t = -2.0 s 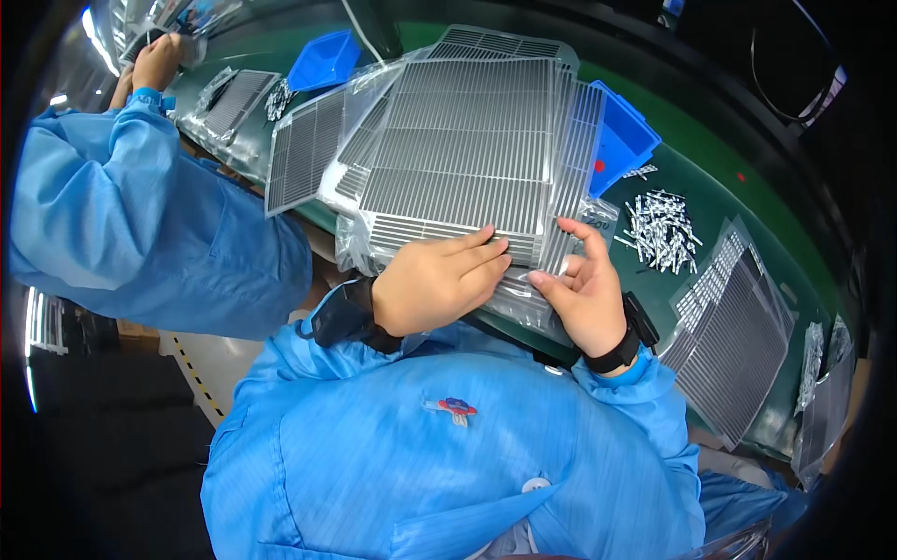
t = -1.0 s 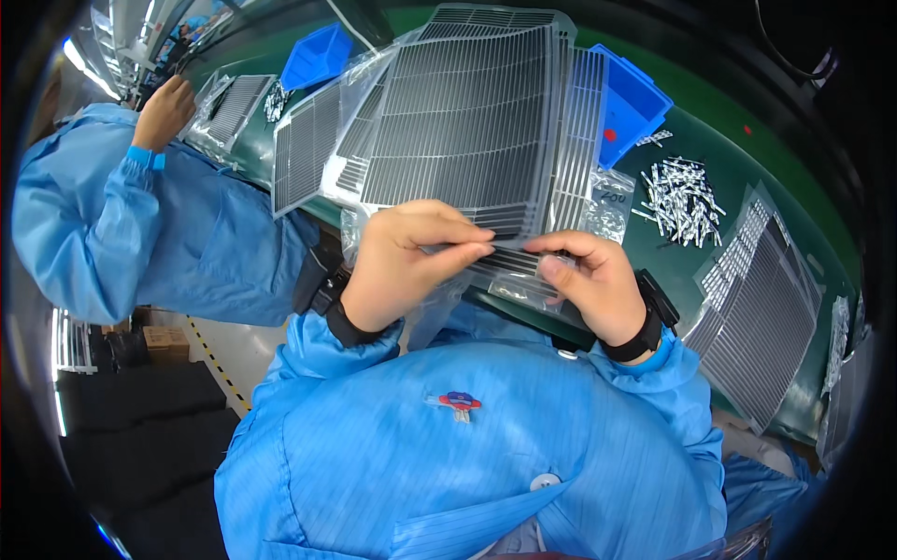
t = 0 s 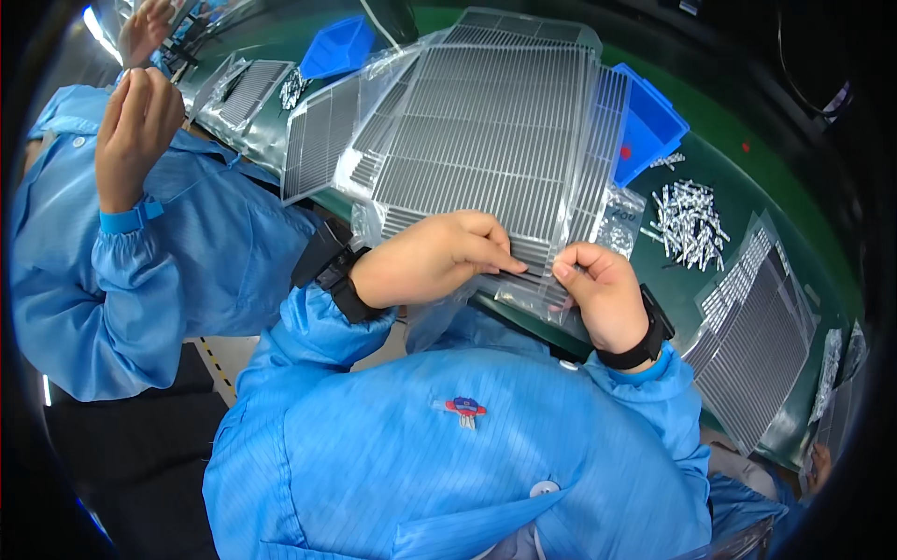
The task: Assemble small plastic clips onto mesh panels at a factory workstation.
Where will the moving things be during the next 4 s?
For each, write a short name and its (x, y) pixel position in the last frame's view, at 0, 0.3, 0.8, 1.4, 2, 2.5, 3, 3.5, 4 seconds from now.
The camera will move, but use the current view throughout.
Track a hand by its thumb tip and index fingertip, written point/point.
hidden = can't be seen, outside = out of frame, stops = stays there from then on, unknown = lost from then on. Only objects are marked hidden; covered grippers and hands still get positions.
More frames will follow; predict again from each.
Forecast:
gray mesh panel: (481, 151) (480, 146) (467, 125) (415, 105) (466, 149) (489, 148) (331, 64) (496, 100) outside
left hand: (484, 268)/(521, 269) (498, 285)/(519, 274) (472, 260)/(491, 235) (384, 167)/(369, 154) (491, 283)/(492, 249) (513, 305)/(512, 282) (246, 118)/(190, 120) (481, 208)/(509, 145) (231, 35)/(224, 32)
right hand: (553, 267)/(548, 270) (552, 270)/(547, 274) (554, 263)/(546, 257) (537, 287)/(545, 226) (532, 274)/(553, 222) (576, 256)/(597, 192) (567, 197)/(557, 186) (532, 151)/(523, 141) (506, 199)/(498, 198)

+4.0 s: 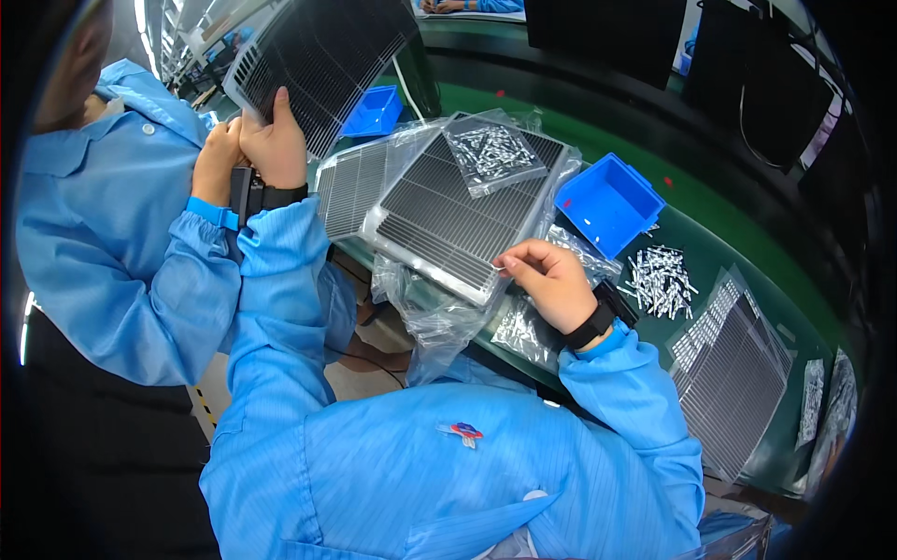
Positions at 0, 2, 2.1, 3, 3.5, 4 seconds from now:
gray mesh panel: (462, 207) (461, 208) (461, 207) (460, 207) (446, 201) (471, 185)
left hand: (284, 89)/(276, 84) (461, 277)/(465, 266) (460, 275)/(465, 265) (458, 289)/(475, 273) (476, 285)/(477, 275) (478, 237)/(476, 233)
right hand: (506, 262)/(499, 261) (496, 284)/(489, 288) (495, 278)/(488, 284) (494, 263)/(489, 266) (510, 264)/(509, 270) (522, 247)/(521, 248)

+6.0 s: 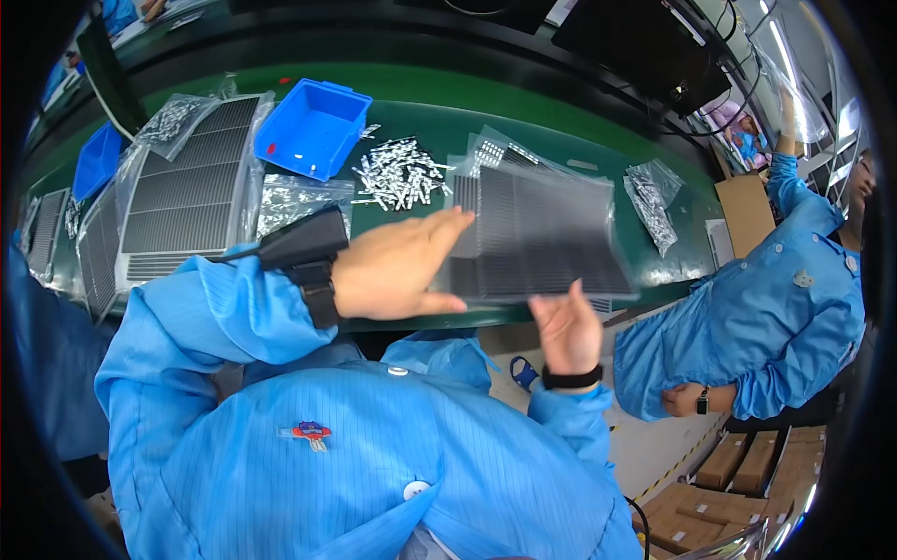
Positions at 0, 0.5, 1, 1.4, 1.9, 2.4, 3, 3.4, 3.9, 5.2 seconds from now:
gray mesh panel: (540, 235) (550, 239) (549, 216) (561, 202) stops
clear plastic bag: (306, 213) (306, 213) (306, 213) (305, 261) (307, 249) (291, 229) (273, 259) (237, 210) (241, 206) hidden
left hand: (457, 302)/(464, 222) (487, 290)/(498, 250) (424, 310)/(429, 259) (315, 307)/(306, 248) (303, 287)/(303, 268) (318, 308)/(300, 254) (208, 278)/(210, 265) (217, 285)/(227, 263) (299, 283)/(300, 258) (344, 168)/(338, 161)
right hand: (583, 283)/(571, 286) (558, 315)/(612, 269) (576, 289)/(613, 231) (462, 424)/(424, 401) (382, 290)/(352, 233) (351, 303)/(333, 255) (308, 314)/(285, 281) (229, 270)/(228, 256) (443, 168)/(441, 159) (408, 128)/(409, 127)

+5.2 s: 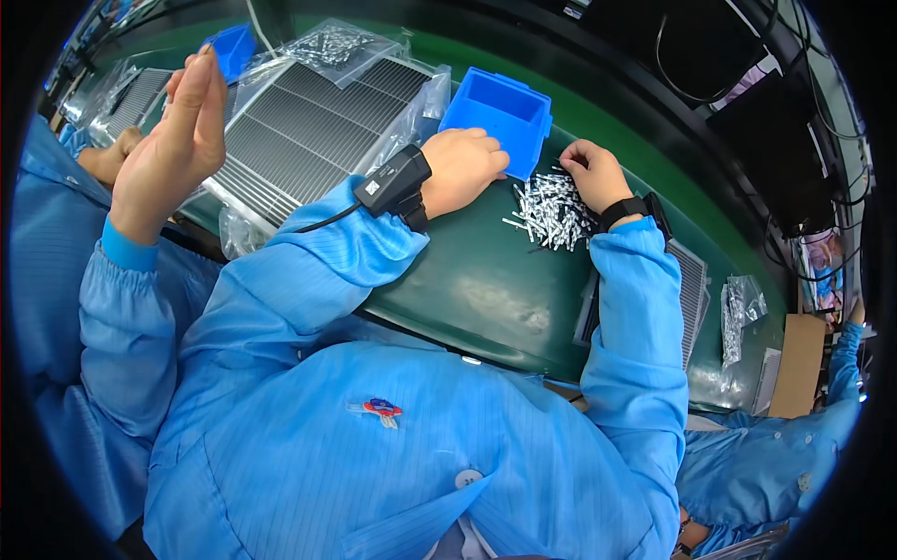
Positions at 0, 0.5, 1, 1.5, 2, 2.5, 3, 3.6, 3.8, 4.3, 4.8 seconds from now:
thin white and black strip clip: hidden (571, 163) (605, 158) (560, 164) (544, 210) (549, 210) (563, 157) (527, 174) (523, 169) (533, 182) (531, 167)
left hand: (497, 177)/(494, 168) (494, 170)/(492, 167) (528, 178)/(525, 158) (540, 156)/(544, 156) (532, 182)/(531, 183) (543, 189)/(544, 188) (545, 195)/(558, 177) (537, 173)/(524, 141) (536, 172)/(521, 146) (539, 181)/(539, 162) (535, 168)/(539, 151)
right hand: (564, 162)/(564, 161) (571, 166)/(574, 156) (614, 145)/(608, 147) (584, 170)/(585, 165) (558, 191)/(530, 199) (566, 185)/(536, 197) (567, 190)/(556, 178) (547, 206)/(535, 203) (551, 203)/(540, 200) (556, 201)/(547, 201) (539, 196)/(547, 174)

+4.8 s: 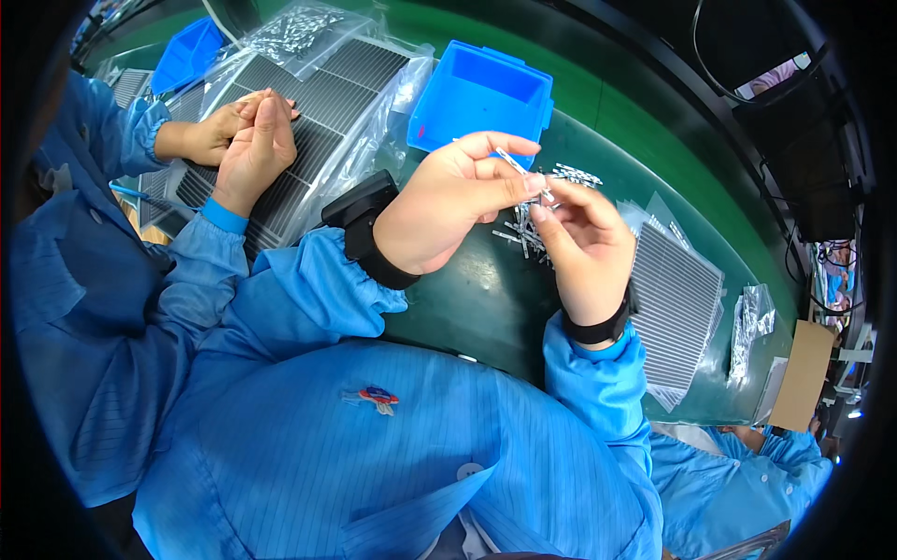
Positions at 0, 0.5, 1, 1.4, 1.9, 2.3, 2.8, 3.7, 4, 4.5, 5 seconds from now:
gray mesh panel: (676, 308) (676, 308) (676, 308) (676, 308) (676, 308) (676, 308) (676, 308) (682, 324) (696, 316) (644, 335) (584, 362)
stack of mesh panels with label sheets: hidden hidden hidden hidden hidden hidden (656, 327) (671, 316) (683, 317) (685, 298) hidden
thin white and black strip clip: (524, 175) (514, 175) (530, 185) (534, 177) (541, 168) hidden hidden hidden hidden hidden hidden
left hand: (528, 181)/(537, 152) (522, 184)/(524, 149) (541, 210)/(546, 156) (536, 198)/(542, 178) (480, 144)/(478, 106) (442, 114)/(446, 99) (535, 213)/(533, 172) (665, 292)/(651, 260) (662, 289)/(690, 249) (520, 324)/(541, 279) (480, 302)/(472, 223)
right hand: (533, 210)/(545, 183) (539, 210)/(548, 195) (551, 205)/(552, 189) (544, 205)/(546, 182) (560, 193)/(566, 176) (711, 333)/(714, 310) (712, 419)/(716, 407) (722, 366)/(717, 358) (719, 356)/(716, 347) (694, 361)/(698, 353) (659, 369)/(672, 353)

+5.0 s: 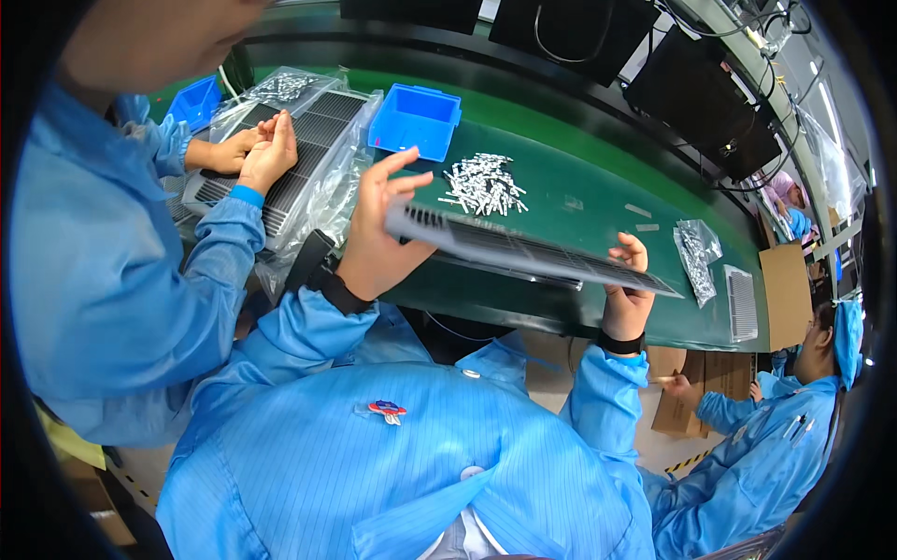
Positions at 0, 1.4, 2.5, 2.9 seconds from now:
gray mesh panel: (526, 252) (585, 325) (562, 289) (494, 280)
pile of small white and black clips: (482, 185) (503, 156) (503, 167) (503, 167)
left hand: (436, 220)/(420, 165) (523, 184)/(513, 147) (499, 234)/(486, 188) (425, 268)/(421, 228)
right hand: (605, 272)/(611, 257) (657, 367)/(654, 371) (638, 344)/(633, 349) (590, 305)/(587, 301)

